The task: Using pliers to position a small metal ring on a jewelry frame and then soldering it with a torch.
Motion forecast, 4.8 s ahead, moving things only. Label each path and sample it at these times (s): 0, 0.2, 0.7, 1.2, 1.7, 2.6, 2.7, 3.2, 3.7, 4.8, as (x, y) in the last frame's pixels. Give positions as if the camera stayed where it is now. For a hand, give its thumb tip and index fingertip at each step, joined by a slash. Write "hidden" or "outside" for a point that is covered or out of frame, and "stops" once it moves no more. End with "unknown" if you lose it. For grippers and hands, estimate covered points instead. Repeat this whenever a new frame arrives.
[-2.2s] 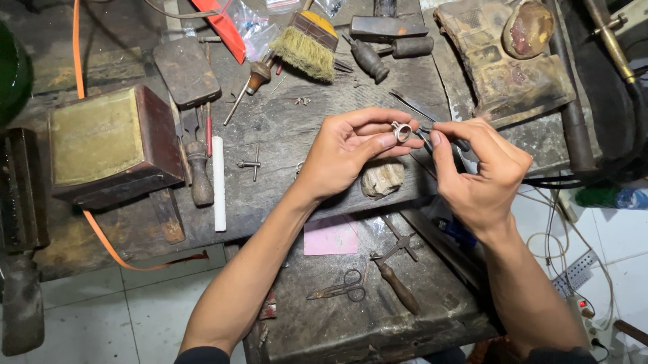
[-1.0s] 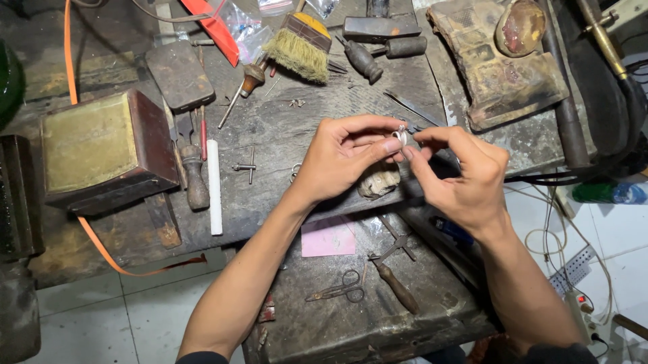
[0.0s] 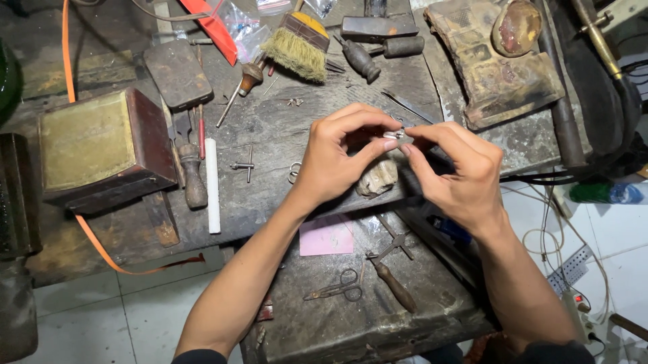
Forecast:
small silver ring: (394, 134) (394, 138) (414, 122) (490, 85) stops
brass gas torch: (588, 24) (588, 24) (588, 24) (588, 24) (588, 24) (588, 24) (588, 24) (588, 24) outside outside
left hand: (397, 140)/(398, 124) (399, 141)/(399, 128) (401, 139)/(398, 116) (398, 140)/(395, 119) (400, 141)/(395, 121) (399, 143)/(396, 125) (396, 140)/(390, 134) (381, 130)/(351, 167) (445, 226)/(469, 220) outside/(618, 250)
right hand: (408, 139)/(405, 132) (408, 138)/(405, 133) (432, 124)/(428, 124) (499, 85)/(498, 79) (499, 90)/(500, 82) (521, 87)/(517, 83) (545, 76)/(545, 85) (602, 82)/(601, 76) (600, 46)/(617, 27) (592, 264)/(599, 264)

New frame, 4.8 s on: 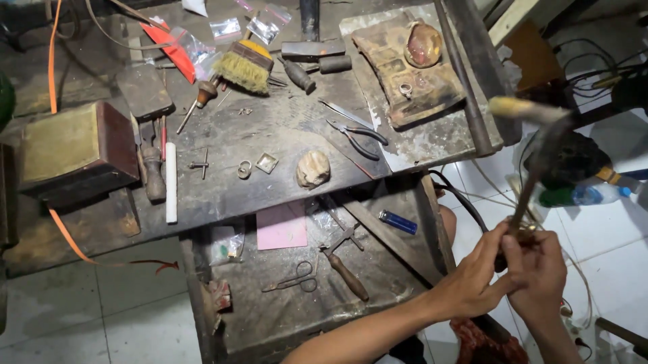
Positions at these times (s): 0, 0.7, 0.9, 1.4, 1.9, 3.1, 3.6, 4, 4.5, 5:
brass gas torch: (529, 190) (456, 235) (455, 229) (498, 219) (499, 204) (499, 206) (495, 206) (496, 199) (472, 193) (464, 181)
blue lighter: (398, 221) (400, 207) (400, 203) hidden hidden (476, 140) (471, 141) (470, 142) (434, 202) (395, 216)
left hand: (524, 269)/(513, 218) (469, 259)/(476, 258) (468, 255)/(476, 256) (491, 257)/(485, 228) (490, 260)/(493, 246) (499, 264)/(490, 240) (494, 261)/(489, 244) (488, 259)/(487, 244) (482, 247)/(476, 232) (478, 236)/(472, 220)
right hand: (508, 238)/(515, 238) (394, 231)/(392, 214) (396, 213)/(390, 199) (510, 190)/(523, 168) (488, 161)/(489, 143) (464, 135)/(470, 136) (457, 136)/(461, 139) (456, 139)/(459, 136) (421, 214)/(423, 198) (469, 188)/(463, 178)

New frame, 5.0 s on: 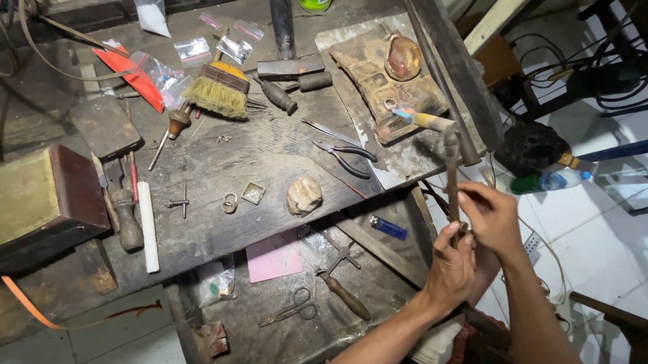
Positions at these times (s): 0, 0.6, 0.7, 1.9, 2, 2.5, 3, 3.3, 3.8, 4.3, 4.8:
brass gas torch: (453, 192) (455, 178) (465, 173) (446, 182) stops
left hand: (471, 244)/(464, 230) (473, 246)/(443, 219) (467, 250)/(447, 219) (350, 254)/(333, 261) (350, 253)/(329, 261) (348, 250)/(326, 255) (347, 250)/(325, 255) (347, 249)/(325, 255) (350, 252)/(328, 261) stops
right hand: (457, 197)/(450, 187) (457, 220)/(461, 210) (466, 215)/(472, 204) (458, 219)/(462, 212) stops

